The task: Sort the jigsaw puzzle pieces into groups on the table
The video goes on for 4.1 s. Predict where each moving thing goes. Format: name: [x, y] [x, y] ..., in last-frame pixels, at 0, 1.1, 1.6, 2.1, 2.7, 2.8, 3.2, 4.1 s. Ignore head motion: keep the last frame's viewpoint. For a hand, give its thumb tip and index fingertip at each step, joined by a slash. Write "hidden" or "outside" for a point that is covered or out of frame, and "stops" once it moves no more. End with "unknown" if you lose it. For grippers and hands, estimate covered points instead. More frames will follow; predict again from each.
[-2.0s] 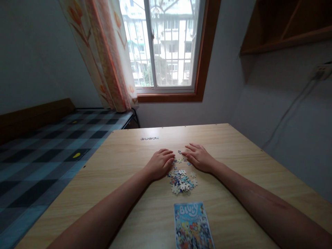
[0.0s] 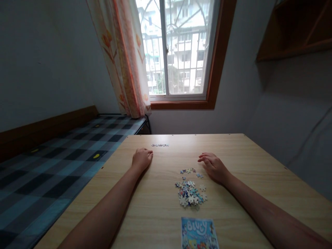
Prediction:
purple and white jigsaw piece: hidden hidden hidden [184, 178] [183, 176] [182, 176] [178, 175] [175, 177]
left hand: [152, 153]/[152, 153] [154, 153]/[152, 149] [154, 152]/[151, 149] [169, 165]/[171, 167] [174, 175]/[184, 177] [172, 174]/[182, 177] [176, 178]/[178, 177] [173, 178]/[171, 174]
right hand: [204, 158]/[198, 162] [204, 159]/[198, 164] [203, 159]/[199, 164] [202, 163]/[198, 168] [196, 174]/[190, 173] [197, 172]/[191, 171] [197, 173]/[192, 174] [193, 182]/[192, 184]

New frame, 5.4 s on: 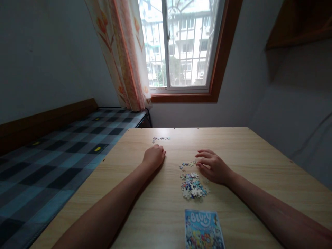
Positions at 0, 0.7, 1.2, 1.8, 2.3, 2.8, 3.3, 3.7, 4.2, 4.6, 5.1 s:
purple and white jigsaw piece: hidden [162, 150] [159, 146] [156, 142] stops
left hand: [165, 152]/[162, 155] [169, 160]/[160, 151] [163, 152]/[158, 148] [160, 148]/[156, 144] [161, 147]/[156, 144] [161, 147]/[156, 144] [178, 163]/[173, 166] [181, 171]/[171, 172] [182, 173]/[171, 172] [182, 171]/[172, 171] [192, 166]/[191, 167]
right hand: [199, 164]/[197, 167] [199, 164]/[197, 168] [198, 164]/[198, 169] [198, 164]/[197, 169] [197, 164]/[196, 169] [197, 164]/[196, 169] [198, 161]/[196, 165] [198, 169]/[196, 170] [195, 176]/[194, 174] [196, 166]/[198, 169] [194, 164]/[195, 168]

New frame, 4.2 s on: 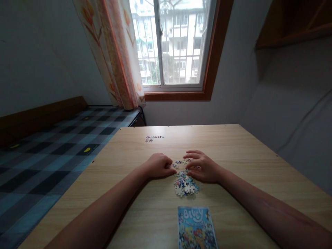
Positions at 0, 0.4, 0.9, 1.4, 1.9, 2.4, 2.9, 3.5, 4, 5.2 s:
pale blue and white jigsaw piece: hidden [187, 165] [185, 162] [168, 154] [167, 156] hidden hidden [166, 165] stops
left hand: [175, 172]/[164, 171] [176, 169]/[165, 170] [185, 164]/[184, 165] [169, 155]/[172, 154] [165, 155]/[166, 154] [165, 164]/[163, 165] [179, 174]/[179, 171] [168, 154]/[168, 157] [168, 154]/[167, 158] [172, 154]/[174, 152]
right hand: [188, 174]/[187, 172] [189, 164]/[191, 167] [187, 162]/[188, 165] [193, 153]/[193, 157] [191, 164]/[188, 166] [193, 170]/[186, 172] [193, 170]/[188, 173] [194, 174]/[187, 173] [192, 163]/[187, 160] [194, 169]/[196, 166]

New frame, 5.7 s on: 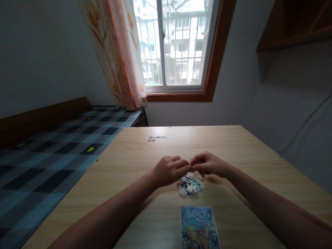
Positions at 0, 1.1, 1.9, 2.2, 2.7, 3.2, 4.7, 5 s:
pale blue and white jigsaw piece: [168, 164] [168, 164] [168, 164] [168, 164] [168, 164] [168, 164] [164, 150] [162, 143]
light patterned jigsaw piece: [190, 165] [158, 144] [156, 140] stops
left hand: [188, 170]/[188, 170] [159, 149]/[158, 150] [157, 146]/[156, 146] [157, 145]/[156, 145] [157, 146]/[156, 143] [166, 149]/[160, 156] [168, 158]/[164, 152] [167, 150]/[163, 145]
right hand: [192, 170]/[189, 168] [203, 152]/[200, 152] [202, 155]/[198, 155] stops

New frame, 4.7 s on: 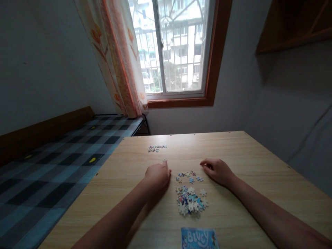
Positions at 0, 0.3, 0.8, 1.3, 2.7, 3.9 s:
pale blue and white jigsaw piece: [164, 162] [163, 154] [162, 151] stops
left hand: [169, 170]/[165, 162] [168, 160]/[164, 156] [166, 155]/[164, 154] [166, 156]/[162, 153] [179, 167]/[172, 171] [180, 175]/[170, 177]
right hand: [205, 166]/[201, 167] [204, 167]/[201, 167] [204, 167]/[201, 167] [204, 166]/[201, 167] [204, 167]/[200, 167] [195, 191]/[194, 193]

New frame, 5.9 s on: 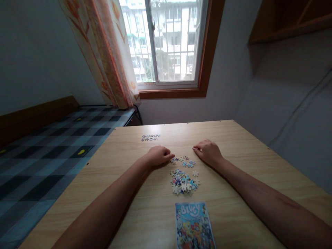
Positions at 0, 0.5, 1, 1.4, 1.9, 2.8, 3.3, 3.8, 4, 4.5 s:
pale blue jigsaw piece: [193, 148] [186, 148] [163, 141] [159, 139] stops
left hand: [174, 156]/[165, 161] [185, 157]/[186, 151] [164, 148]/[162, 144] [161, 144]/[159, 141] [161, 144]/[160, 141] [161, 144]/[159, 142] [170, 153]/[164, 157] [172, 158]/[161, 161] stops
right hand: [194, 149]/[194, 151] [196, 147]/[190, 145] [195, 151]/[190, 152] [194, 152]/[189, 153] [194, 153]/[189, 154] [195, 152]/[188, 150] [193, 153]/[188, 156] [190, 160]/[184, 154] stops

